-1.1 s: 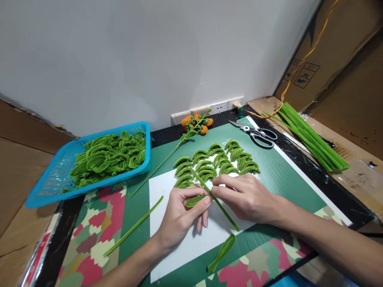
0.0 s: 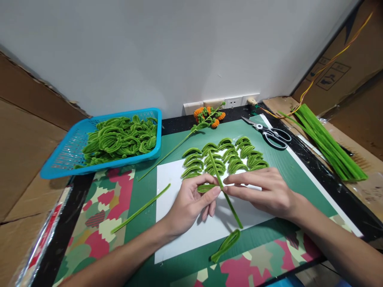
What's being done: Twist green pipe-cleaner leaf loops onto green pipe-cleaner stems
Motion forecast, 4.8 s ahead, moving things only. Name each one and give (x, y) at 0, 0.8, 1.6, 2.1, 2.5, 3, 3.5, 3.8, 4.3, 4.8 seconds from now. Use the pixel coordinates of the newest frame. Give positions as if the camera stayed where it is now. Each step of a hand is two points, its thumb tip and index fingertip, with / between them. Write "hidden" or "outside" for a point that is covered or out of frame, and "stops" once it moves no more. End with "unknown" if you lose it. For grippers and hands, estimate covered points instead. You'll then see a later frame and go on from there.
green pipe-cleaner leaf loop with stem: (215, 189) (215, 195) (215, 187) (214, 185) (221, 175) (217, 178) (219, 181) (220, 182) (216, 183) (214, 188)
left hand: (224, 188)/(220, 192) (225, 197)/(224, 200) (217, 185)/(223, 189) (221, 184)/(222, 184) (232, 199)/(221, 178) (209, 175)/(210, 184) (216, 185)/(216, 185) (222, 187)/(221, 195) (220, 183)/(217, 186) (217, 180)/(215, 186)
right hand: (240, 191)/(228, 191) (248, 209)/(226, 203) (220, 184)/(226, 189) (222, 182)/(225, 189) (229, 178)/(228, 184) (219, 189)/(222, 193) (211, 193)/(222, 204) (218, 188)/(226, 195) (224, 173)/(216, 172) (227, 181)/(212, 186)

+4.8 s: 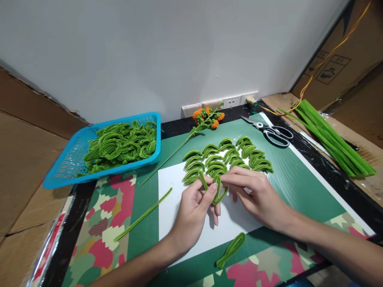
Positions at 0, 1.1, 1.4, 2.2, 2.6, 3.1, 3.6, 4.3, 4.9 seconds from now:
green pipe-cleaner leaf loop with stem: (217, 191) (223, 199) (223, 198) (220, 193) (221, 198) (219, 195) (224, 201) (226, 206) (232, 208)
left hand: (219, 183)/(217, 189) (228, 193)/(225, 196) (228, 193)/(224, 198) (223, 187)/(219, 192) (224, 189)/(221, 195) (224, 185)/(217, 189) (229, 192)/(226, 198) (230, 197)/(225, 203) (240, 210)/(231, 218)
right hand: (229, 183)/(214, 189) (226, 189)/(227, 194) (227, 190)/(225, 191) (223, 188)/(220, 181) (221, 192)/(222, 186) (221, 199)/(224, 189) (221, 190)/(223, 190) (227, 189)/(225, 192) (241, 186)/(220, 193)

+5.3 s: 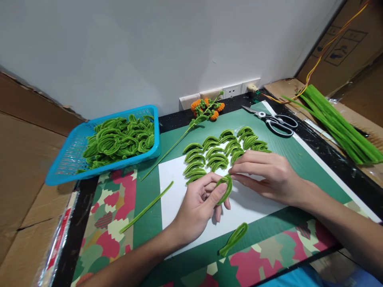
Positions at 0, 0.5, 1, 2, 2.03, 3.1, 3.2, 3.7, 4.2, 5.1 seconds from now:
green pipe-cleaner leaf loop with stem: (225, 188) (223, 186) (221, 185) (220, 190) (220, 190) (217, 187) (217, 187) (218, 186) (219, 185) (215, 183)
left hand: (229, 183)/(228, 194) (227, 181)/(228, 188) (223, 180)/(224, 191) (226, 184)/(220, 202) (226, 184)/(221, 201) (229, 186)/(225, 197) (229, 186)/(228, 194) (229, 186)/(228, 194) (227, 183)/(225, 193) (228, 182)/(226, 186)
right hand: (235, 176)/(231, 177) (234, 177)/(230, 180) (233, 181)/(230, 183) (236, 179)/(231, 187) (235, 179)/(231, 186) (235, 181)/(231, 189) (235, 182)/(231, 189) (236, 183)/(233, 188) (237, 178)/(227, 182) (235, 181)/(220, 173)

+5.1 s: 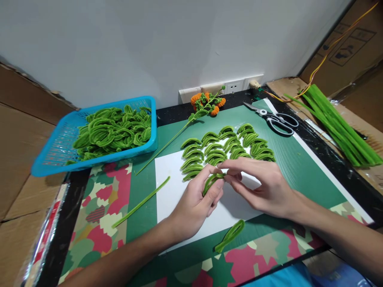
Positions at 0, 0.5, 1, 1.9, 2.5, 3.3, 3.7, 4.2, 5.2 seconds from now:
green pipe-cleaner leaf loop with stem: (213, 180) (213, 181) (209, 180) (207, 180) (208, 182) (210, 188) (213, 190) (212, 195) (209, 183)
left hand: (227, 179)/(224, 183) (223, 177)/(225, 188) (221, 175)/(218, 180) (220, 174)/(218, 182) (219, 176)/(218, 183) (227, 189)/(222, 193) (228, 189)/(223, 194) (229, 194)/(222, 198) (223, 179)/(216, 185)
right hand: (233, 179)/(219, 170) (235, 180)/(219, 172) (233, 181)/(217, 174) (233, 175)/(218, 174) (227, 181)/(219, 173) (236, 186)/(228, 183) (236, 188)/(232, 190) (231, 193)/(236, 196) (228, 185)/(218, 175)

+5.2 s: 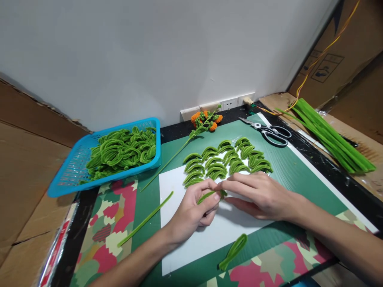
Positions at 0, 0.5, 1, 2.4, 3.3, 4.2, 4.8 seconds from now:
green pipe-cleaner leaf loop with stem: (211, 196) (214, 200) (209, 201) (219, 210) (212, 200) (223, 199) (223, 200)
left hand: (224, 192)/(218, 198) (227, 197)/(220, 204) (225, 195)/(220, 200) (227, 201)/(219, 209) (226, 195)/(226, 202) (234, 208)/(234, 247) (232, 208)/(228, 261)
right hand: (229, 198)/(220, 189) (234, 196)/(229, 196) (221, 199)/(229, 204) (233, 199)/(225, 198) (226, 190)/(228, 196) (226, 186)/(237, 198) (223, 195)/(214, 194)

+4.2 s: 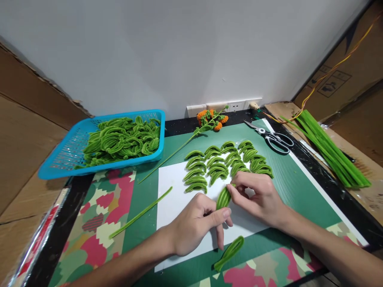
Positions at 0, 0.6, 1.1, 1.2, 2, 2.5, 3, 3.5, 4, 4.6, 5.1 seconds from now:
green pipe-cleaner leaf loop with stem: (224, 199) (225, 200) (226, 203) (225, 203) (233, 200) (231, 202) (228, 194) (227, 191) (227, 189) (224, 195) (221, 202)
left hand: (236, 209)/(231, 248) (233, 208)/(225, 261) (224, 206)/(227, 256) (222, 205)/(223, 255) (233, 205)/(223, 227) (230, 204)/(217, 220) (228, 201)/(215, 216) (228, 198)/(217, 216) (227, 198)/(215, 213) (225, 202)/(213, 215) (223, 209)/(213, 215)
right hand: (229, 186)/(238, 199) (226, 194)/(216, 193) (228, 201)/(217, 193) (231, 198)/(218, 192) (230, 197)/(222, 190) (237, 198)/(222, 189) (240, 190)/(226, 180) (237, 189)/(221, 171) (238, 187)/(222, 174) (236, 193)/(221, 185) (230, 200)/(213, 197)

